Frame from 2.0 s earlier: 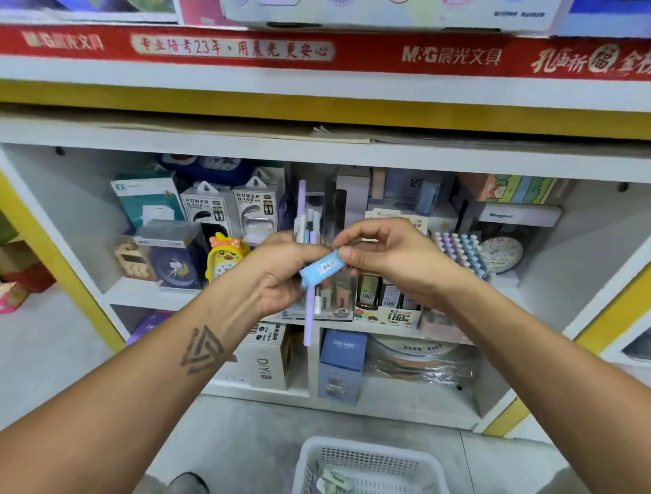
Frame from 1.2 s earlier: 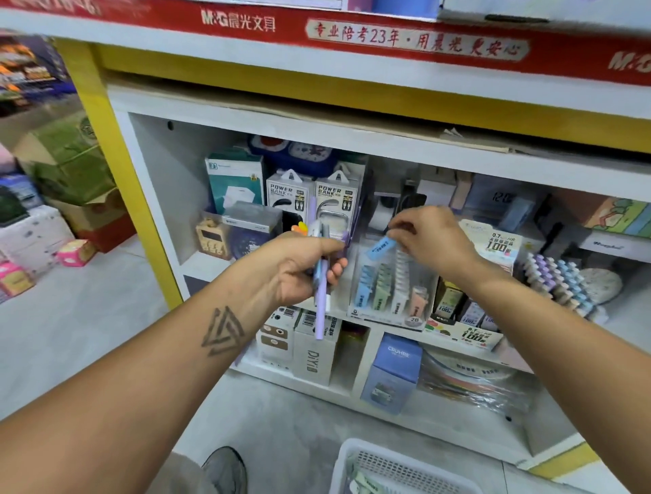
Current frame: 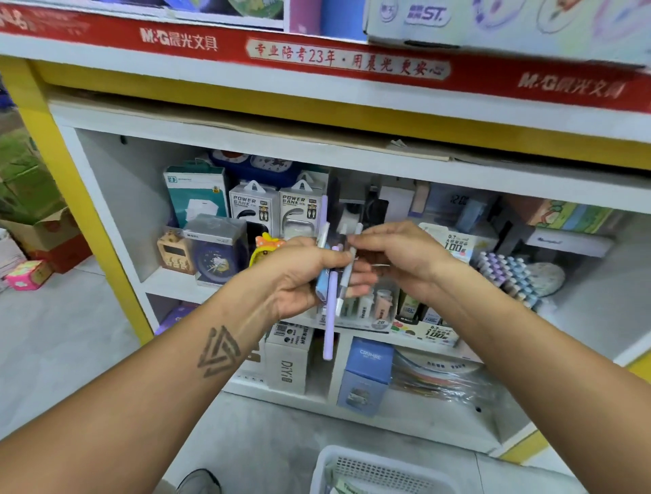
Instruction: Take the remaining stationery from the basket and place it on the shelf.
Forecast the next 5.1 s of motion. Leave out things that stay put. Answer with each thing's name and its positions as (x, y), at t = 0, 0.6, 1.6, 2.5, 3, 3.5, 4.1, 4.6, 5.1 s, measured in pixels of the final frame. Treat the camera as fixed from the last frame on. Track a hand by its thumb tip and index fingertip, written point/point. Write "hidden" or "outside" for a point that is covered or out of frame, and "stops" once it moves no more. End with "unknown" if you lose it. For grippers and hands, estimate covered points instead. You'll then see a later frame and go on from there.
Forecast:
grey pen with white cap: (347, 271) (459, 297) (551, 330) (549, 330) (541, 331) hidden hidden hidden hidden
purple pen: (332, 304) (418, 320) (479, 341) (484, 337) (484, 333) (484, 321) (532, 288) (539, 284) (514, 310)
grey pen with white cap: hidden hidden hidden (473, 317) (471, 316) (460, 292) (463, 306) stops
purple pen: (322, 219) (416, 231) (464, 261) (463, 256) (457, 252) (429, 238) (452, 241) (452, 255) (451, 260)
blue eraser: (321, 285) (415, 307) (464, 322) (467, 322) (464, 319) (454, 302) (455, 314) (457, 315) (449, 321)
left hand: (354, 264)/(361, 264) (446, 285)/(439, 278) (503, 300)/(494, 298) (498, 298)/(498, 296) (495, 290)/(494, 291) (477, 273)/(475, 266) (480, 293)/(480, 286) (476, 296)/(481, 293) (473, 301)/(482, 295)
right hand: (358, 237)/(355, 243) (483, 309)/(475, 295) (561, 310)/(563, 310) (562, 314)/(563, 316) (545, 309)/(536, 303) (486, 324)/(488, 292) (555, 284)/(560, 245) (563, 261)/(553, 252) (523, 295)/(508, 287)

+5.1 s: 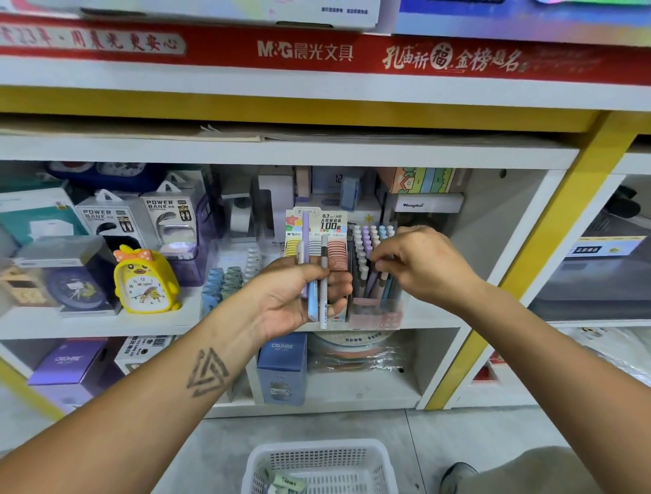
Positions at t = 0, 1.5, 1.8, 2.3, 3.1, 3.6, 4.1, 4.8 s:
grey pen with white cap: (323, 285) (412, 268) (405, 280) (401, 284) hidden hidden hidden hidden
purple pen: (305, 239) (344, 250) (346, 251) (344, 251) (359, 251) (372, 238) (363, 245) (373, 274)
blue eraser: (312, 298) (329, 297) (327, 300) (323, 299) (327, 302) (311, 293) (303, 296) (314, 284)
white eraser: hidden (326, 256) (326, 258) (320, 257) (321, 268) (313, 251) (306, 254) (279, 251)
left hand: (331, 274)/(340, 267) (353, 272)/(363, 275) (352, 274)/(365, 277) (347, 273)/(345, 271) (354, 274)/(366, 281) (341, 256)/(348, 267) (332, 269)/(334, 272) (317, 264)/(328, 263)
right hand: (378, 259)/(367, 255) (414, 240)/(421, 236) (405, 257)/(413, 255) (399, 260)/(405, 258) (384, 246)/(381, 236) (367, 233)/(359, 227) (409, 217)/(403, 207) (371, 268)/(373, 263)

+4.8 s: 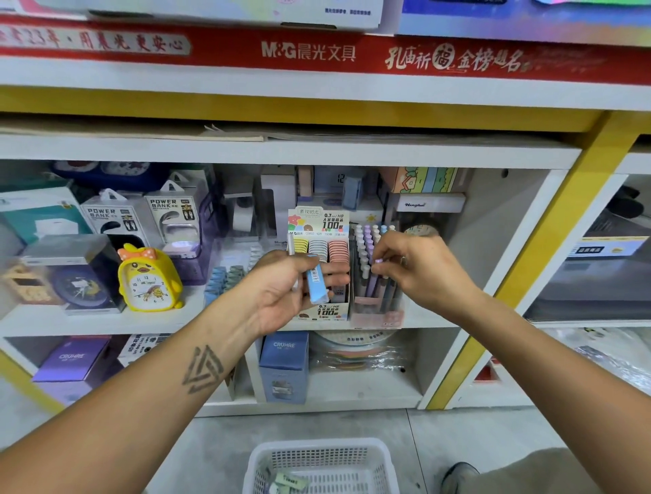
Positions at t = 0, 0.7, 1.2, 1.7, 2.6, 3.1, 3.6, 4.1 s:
blue eraser: (316, 283) (292, 254) (225, 244) (216, 258) hidden hidden hidden hidden
white eraser: (281, 250) (253, 246) (124, 280) (127, 275) (181, 236) (242, 240) (265, 264) hidden
left hand: (319, 262)/(330, 262) (283, 237)/(285, 229) (136, 262)/(132, 269) (128, 280)/(139, 276) (183, 250)/(181, 240) (203, 276)/(217, 245) (216, 310)/(252, 267) (216, 317)/(251, 272)
right hand: (372, 267)/(375, 262) (296, 247)/(282, 257) (244, 241)/(235, 231) (228, 253)/(220, 249) (187, 229)/(183, 256) (258, 231)/(251, 222) (260, 249)/(269, 246) (275, 269)/(264, 273)

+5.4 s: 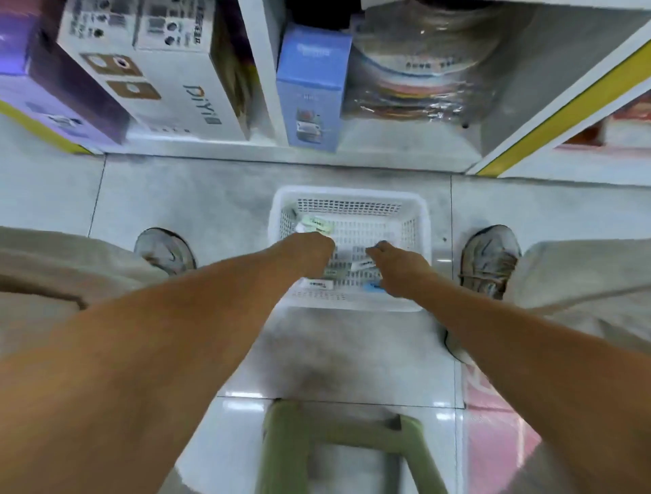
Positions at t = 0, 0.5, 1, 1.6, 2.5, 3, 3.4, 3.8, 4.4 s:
bunch of pastel erasers and a purple pen: (313, 225) (313, 225) (313, 225) (303, 234) (307, 246) (299, 249) (306, 235) (299, 233) (307, 225)
left hand: (309, 261)/(314, 261) (320, 283)/(334, 279) (322, 282)/(328, 273) (320, 244)/(312, 240) (305, 245)/(296, 248) (317, 242)/(310, 244) (314, 249)/(307, 235) (304, 246)/(296, 232) (312, 240)/(305, 216)
right hand: (383, 280)/(371, 251) (381, 277)/(372, 261) (369, 272)/(370, 268) (331, 254)/(319, 247) (320, 250)/(320, 261) (317, 257)/(310, 259) (333, 266)/(334, 253) (334, 276)/(340, 267) (334, 278)/(338, 274)

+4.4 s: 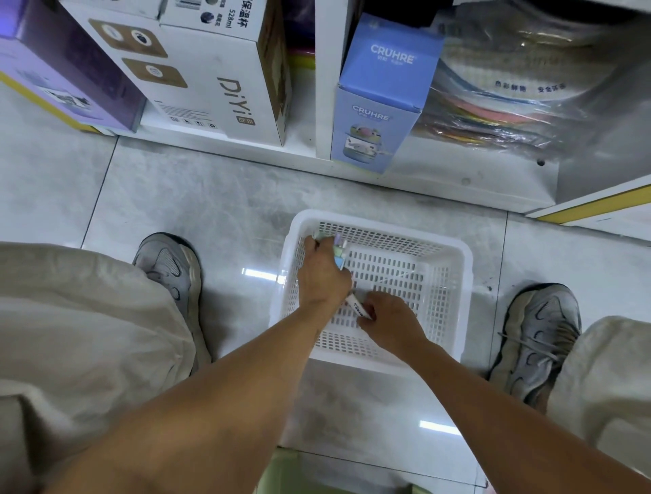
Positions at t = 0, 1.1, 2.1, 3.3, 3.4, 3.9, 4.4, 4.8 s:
bunch of pastel erasers and a purple pen: (339, 255) outside hidden hidden hidden hidden hidden hidden

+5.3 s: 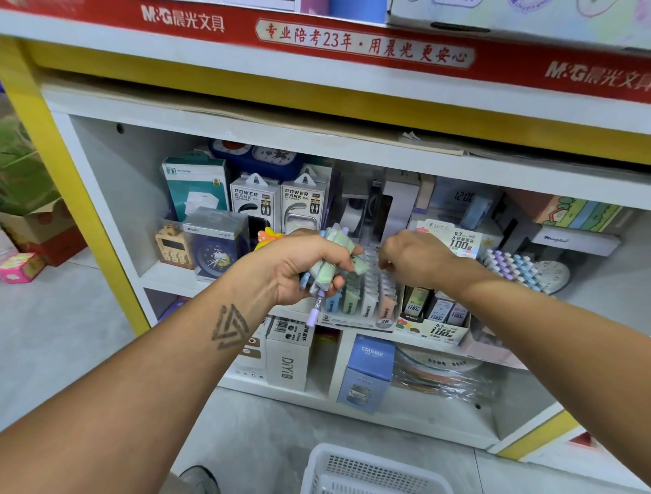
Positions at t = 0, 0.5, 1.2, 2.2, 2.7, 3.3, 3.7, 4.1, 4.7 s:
bunch of pastel erasers and a purple pen: (328, 265) (318, 247) (310, 246) (300, 252) (315, 256) (316, 262) (319, 265) (309, 261) (309, 260)
green eraser: (358, 264) (357, 247) (350, 266) (355, 265) hidden hidden hidden hidden hidden
green eraser: hidden (320, 252) (316, 246) (303, 247) (325, 235) (331, 231) (358, 222) (371, 240) hidden
left hand: (349, 271)/(362, 256) (344, 251)/(347, 232) (338, 246)/(325, 229) (319, 245)/(318, 236) (340, 212)/(348, 232) (329, 237)/(339, 235) (327, 240)/(334, 242) (318, 238)/(326, 241) (316, 233)/(324, 237)
right hand: (394, 258)/(379, 259) (370, 266)/(368, 252) (340, 254)/(334, 233) (359, 262)/(354, 260) (319, 251)/(311, 223) (334, 248)/(321, 210) (363, 225)/(352, 216) (378, 242)/(368, 235) (363, 256)/(355, 249)

